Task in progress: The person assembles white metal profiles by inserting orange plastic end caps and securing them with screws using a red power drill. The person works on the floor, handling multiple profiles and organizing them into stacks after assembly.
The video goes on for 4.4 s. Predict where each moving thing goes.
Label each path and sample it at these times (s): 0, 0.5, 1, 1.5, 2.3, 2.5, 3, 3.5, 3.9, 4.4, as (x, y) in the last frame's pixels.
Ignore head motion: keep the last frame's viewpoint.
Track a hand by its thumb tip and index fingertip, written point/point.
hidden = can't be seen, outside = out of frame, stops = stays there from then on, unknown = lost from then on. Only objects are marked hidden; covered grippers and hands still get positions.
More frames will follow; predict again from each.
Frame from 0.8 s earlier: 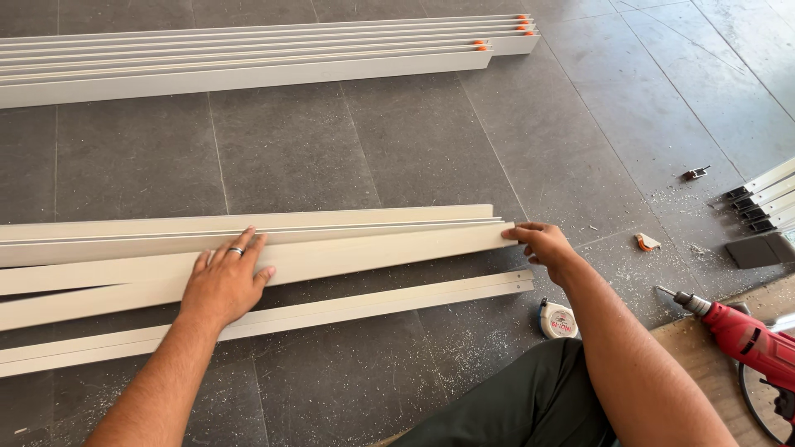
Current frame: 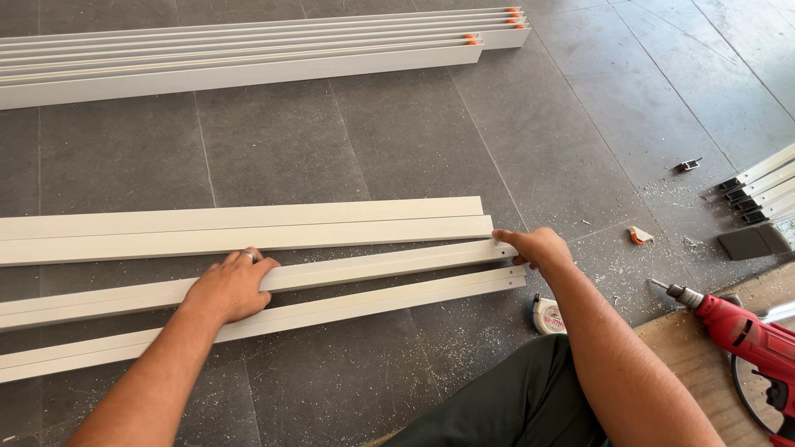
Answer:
white metal profile: (261, 318) (261, 318) (261, 318) (261, 318) (261, 318) (261, 318) (261, 318) (240, 314) (244, 291) (269, 244)
white metal profile: (261, 283) (254, 308) stops
white metal profile: (261, 273) (258, 296) stops
white metal profile: (248, 240) (248, 240) (260, 243) (252, 284) stops
white metal profile: (248, 217) (248, 217) (248, 217) (248, 217) (255, 263) (253, 274) (247, 273) stops
red pencil: hidden (508, 199) (507, 212) (478, 187) (495, 207) (508, 217) (558, 284) hidden hidden hidden
left hand: (261, 294)/(273, 264) (268, 285)/(269, 266) (270, 257)/(269, 236) (276, 268)/(271, 254) (287, 263)/(284, 255) (301, 312)/(281, 259) (299, 354)/(283, 278) (293, 335)/(273, 285) (241, 301)/(239, 281) (263, 249)/(266, 234)
right hand: (495, 237)/(519, 258) (478, 236)/(490, 202) (484, 242)/(490, 215) (467, 227)/(466, 194) (485, 213)/(491, 204) (496, 220)/(503, 211) (554, 243)/(543, 248) (517, 267)/(530, 265) (519, 237)/(515, 240) (497, 217)/(502, 216)

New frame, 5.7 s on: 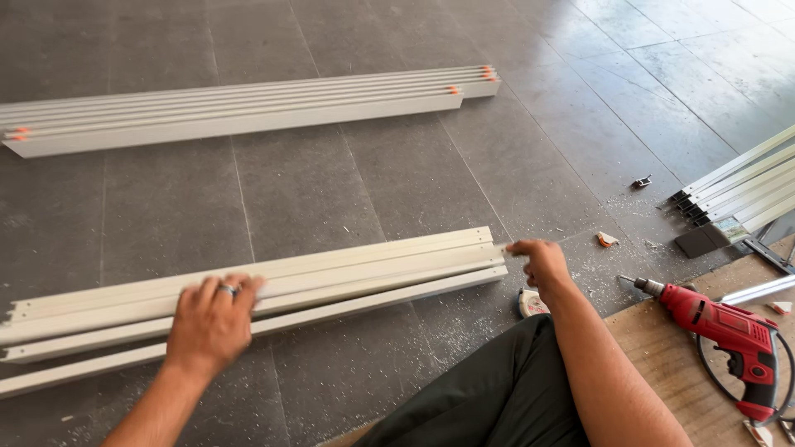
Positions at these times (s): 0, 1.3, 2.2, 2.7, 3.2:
white metal profile: (267, 325) (274, 320) (293, 310) (306, 313) (302, 313)
white metal profile: (261, 271) (270, 264) (292, 261) (305, 261) (304, 260)
white metal profile: (263, 307) (275, 311) (294, 301) (307, 303) (303, 303)
white metal profile: (263, 297) (272, 302) (293, 293) (305, 294) (302, 294)
white metal profile: (261, 288) (271, 283) (292, 282) (305, 283) (302, 282)
white metal profile: (261, 279) (270, 274) (291, 272) (304, 272) (302, 272)
left hand: (246, 303)/(258, 283) (274, 341)/(270, 271) (305, 331)/(285, 259) (321, 327)/(297, 260) (321, 324)/(298, 260)
right hand: (513, 247)/(510, 250) (505, 275)/(509, 280) (497, 223)/(494, 211) (485, 224)/(477, 216) (486, 226)/(479, 217)

